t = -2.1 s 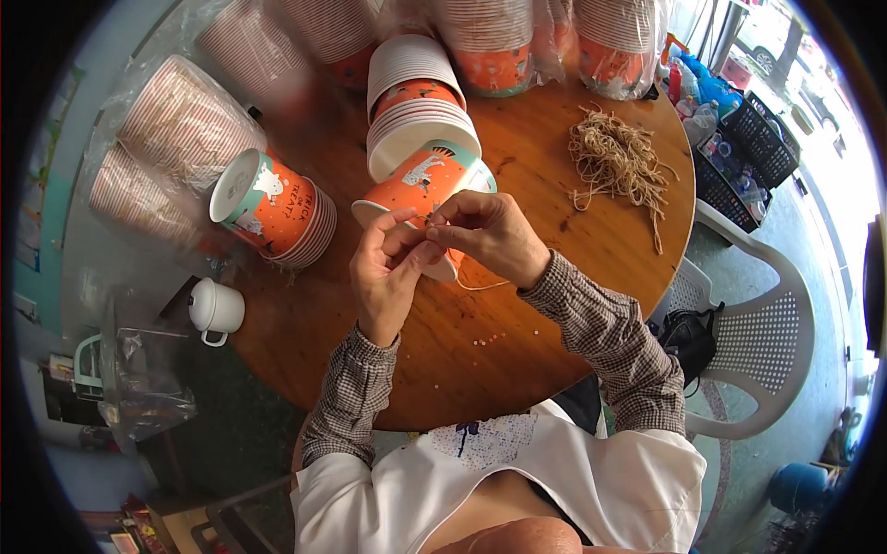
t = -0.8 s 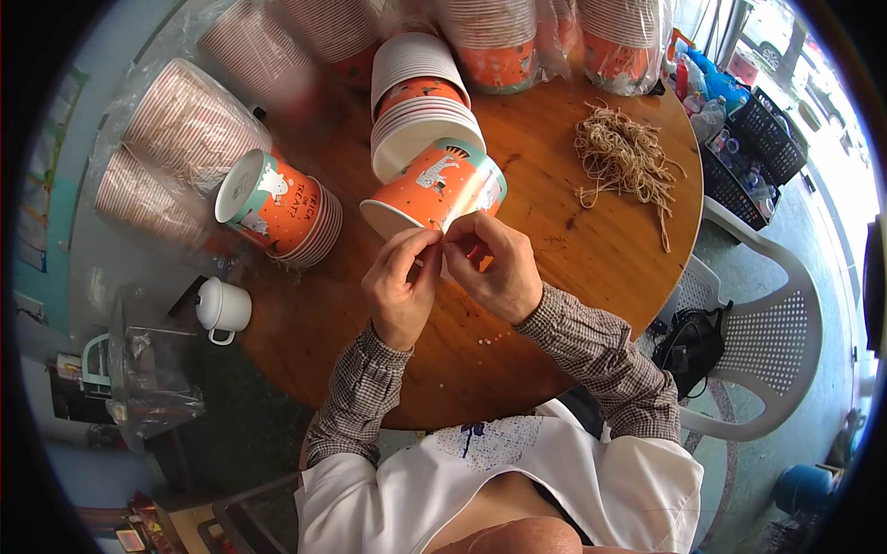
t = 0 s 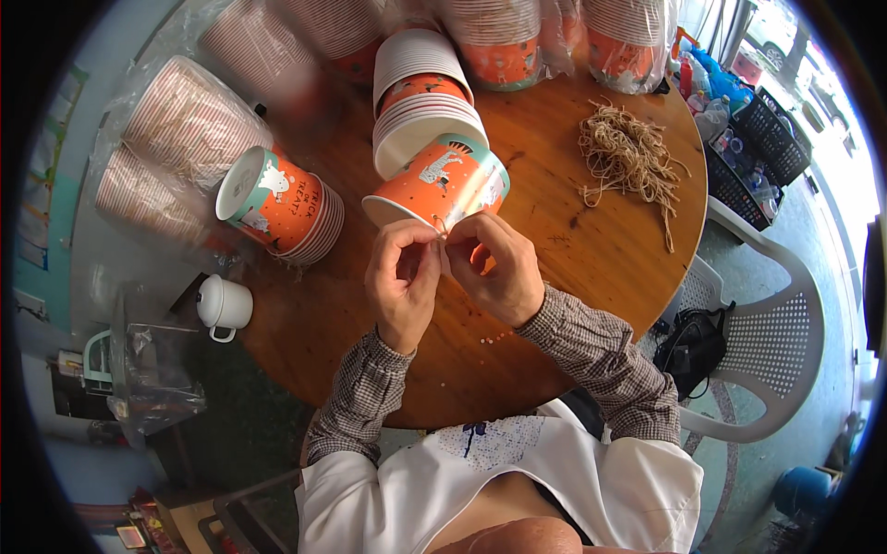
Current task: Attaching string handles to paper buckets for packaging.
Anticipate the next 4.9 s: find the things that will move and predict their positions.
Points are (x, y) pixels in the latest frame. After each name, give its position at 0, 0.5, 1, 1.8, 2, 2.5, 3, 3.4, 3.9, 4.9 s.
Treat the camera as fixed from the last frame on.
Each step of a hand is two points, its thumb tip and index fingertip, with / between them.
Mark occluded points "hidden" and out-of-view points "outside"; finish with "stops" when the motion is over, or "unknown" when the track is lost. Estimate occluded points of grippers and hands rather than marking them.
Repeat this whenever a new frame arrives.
piece of tan twine: (443, 237) (443, 245) (443, 238) (465, 238) (477, 261) (476, 271) (474, 262) (478, 264) (462, 237) (459, 236)
left hand: (437, 244)/(434, 236) (437, 250)/(428, 237) (431, 239)/(429, 218) (450, 237)/(429, 196) (455, 237)/(444, 202) (469, 241)/(470, 226) (467, 241)/(464, 231) (463, 248)/(466, 232) (459, 246)/(456, 238) (455, 248)/(451, 239)
right hand: (455, 252)/(459, 240) (455, 252)/(457, 239) (458, 241)/(457, 235) (473, 243)/(475, 232) (477, 237)/(482, 231) (484, 231)/(485, 236) (481, 240)/(482, 235) (483, 237)/(482, 240) (476, 235)/(471, 238) (470, 239)/(464, 242)

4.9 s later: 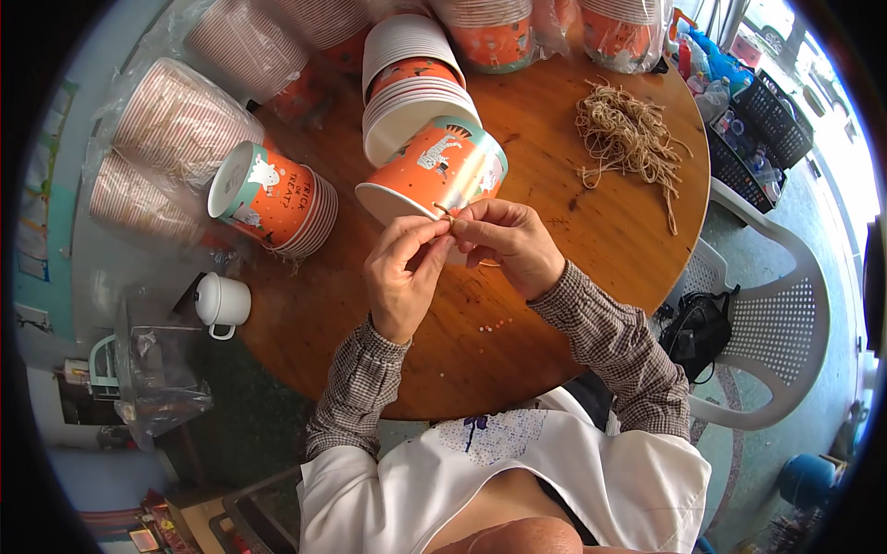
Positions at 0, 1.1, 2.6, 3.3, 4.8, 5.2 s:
orange printed paper bucket: (432, 175) (435, 174) (440, 180) (443, 178) (479, 207) (443, 213)
piece of tan twine: (453, 222) (471, 244) (483, 258) (471, 233) (547, 213) (555, 243)
left hand: (449, 234)/(445, 224) (456, 235)/(460, 206) (452, 224)/(453, 224) (454, 225)/(454, 221) (479, 248)/(475, 240) (439, 256)/(456, 242)
right hand: (465, 225)/(458, 227) (478, 221)/(476, 223) (516, 181)/(501, 184) (483, 210)/(479, 217) (609, 174)/(620, 150) (625, 219)/(623, 203)

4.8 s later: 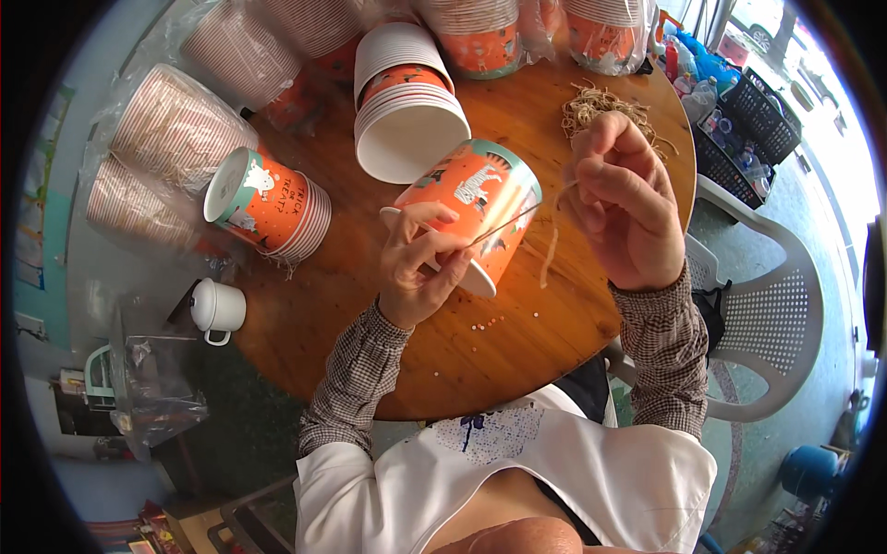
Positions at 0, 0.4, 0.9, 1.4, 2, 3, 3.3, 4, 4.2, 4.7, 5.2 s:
orange printed paper bucket: (468, 208) (433, 213) (523, 178) (539, 181) (536, 190) (528, 167) stops
piece of tan twine: (534, 209) (542, 237) (590, 239) (596, 215) (587, 189) (514, 239) (522, 244) (501, 234) (499, 237) (548, 206) (593, 190)
left hand: (469, 247)/(465, 239) (431, 255)/(446, 240) (496, 250)/(525, 220) (538, 248)/(533, 240) (536, 262)/(536, 241) (481, 243)/(498, 236) (509, 229)/(512, 213) (496, 211)/(496, 211) (493, 217)/(496, 213) (554, 198)/(550, 156) (500, 207)/(501, 207)
right hand: (590, 169)/(600, 145) (608, 211)/(606, 196) (630, 203)/(612, 198) (650, 169)/(639, 149) (648, 135)/(627, 129) (542, 235)/(545, 222) (538, 232)/(542, 219) (538, 228)/(540, 219) (539, 228)/(535, 213) (569, 180)/(568, 171) (711, 190)/(691, 168)

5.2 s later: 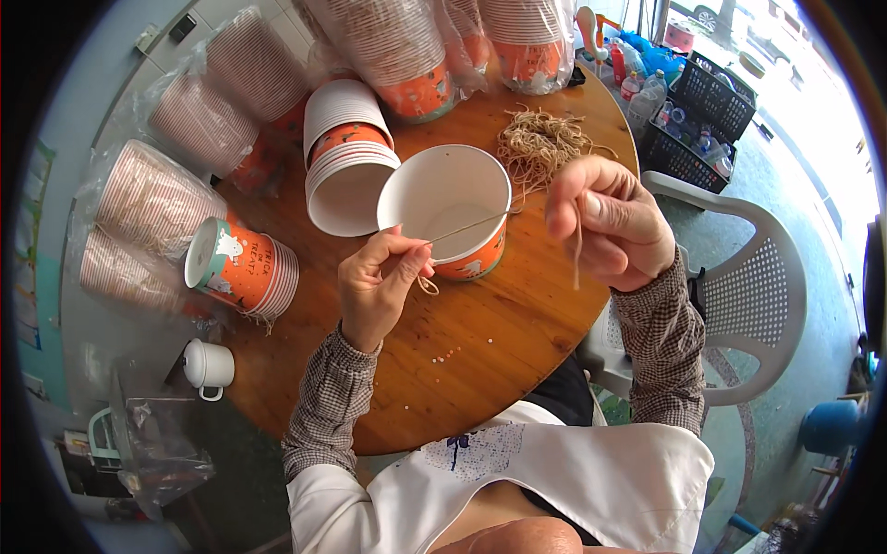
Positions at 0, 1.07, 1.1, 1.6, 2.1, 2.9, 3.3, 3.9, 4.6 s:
orange printed paper bucket: (445, 211) (442, 205) (443, 204) (443, 210) (442, 207) (378, 252) (394, 248) stops
piece of tan twine: (492, 219) (461, 302) (465, 300) (487, 271) (535, 172) (409, 240) (407, 240) (404, 243) (384, 225)
left hand: (425, 248)/(428, 248) (450, 225)/(438, 233) (450, 225)/(438, 232) (481, 264)/(475, 245) (474, 257)/(484, 233) (422, 307)/(414, 272) (403, 291)/(404, 263) (415, 302)/(420, 264) (431, 303)/(428, 291)
right hand: (595, 192)/(560, 178) (466, 252)/(463, 243) (467, 248)/(464, 241) (492, 185)/(487, 186) (615, 89)/(596, 81) (462, 276)/(465, 270) (449, 284)/(450, 275) (446, 286)/(450, 275) (462, 247)/(455, 232)

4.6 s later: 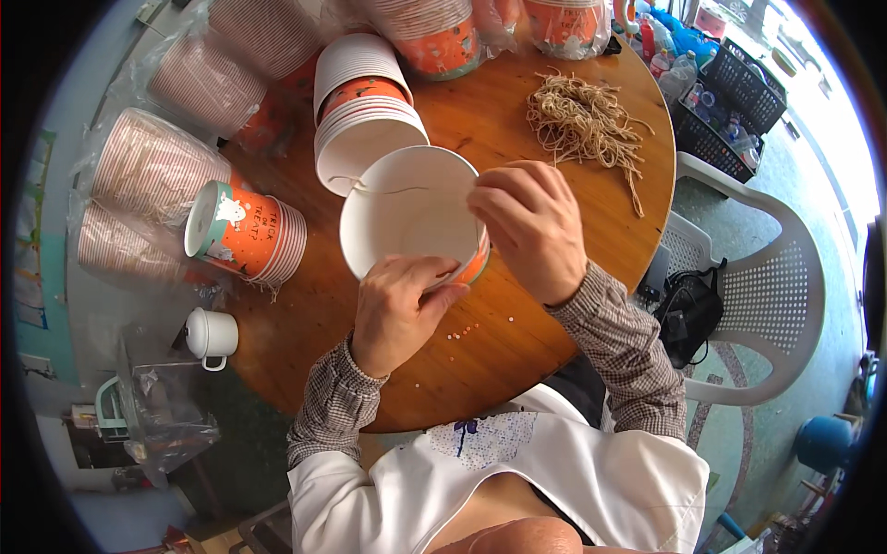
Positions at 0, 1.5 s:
piece of tan twine: (402, 190) (414, 206)
left hand: (452, 279)/(449, 266) (422, 263)/(422, 258)
right hand: (490, 219)/(484, 201) (453, 258)/(439, 249)

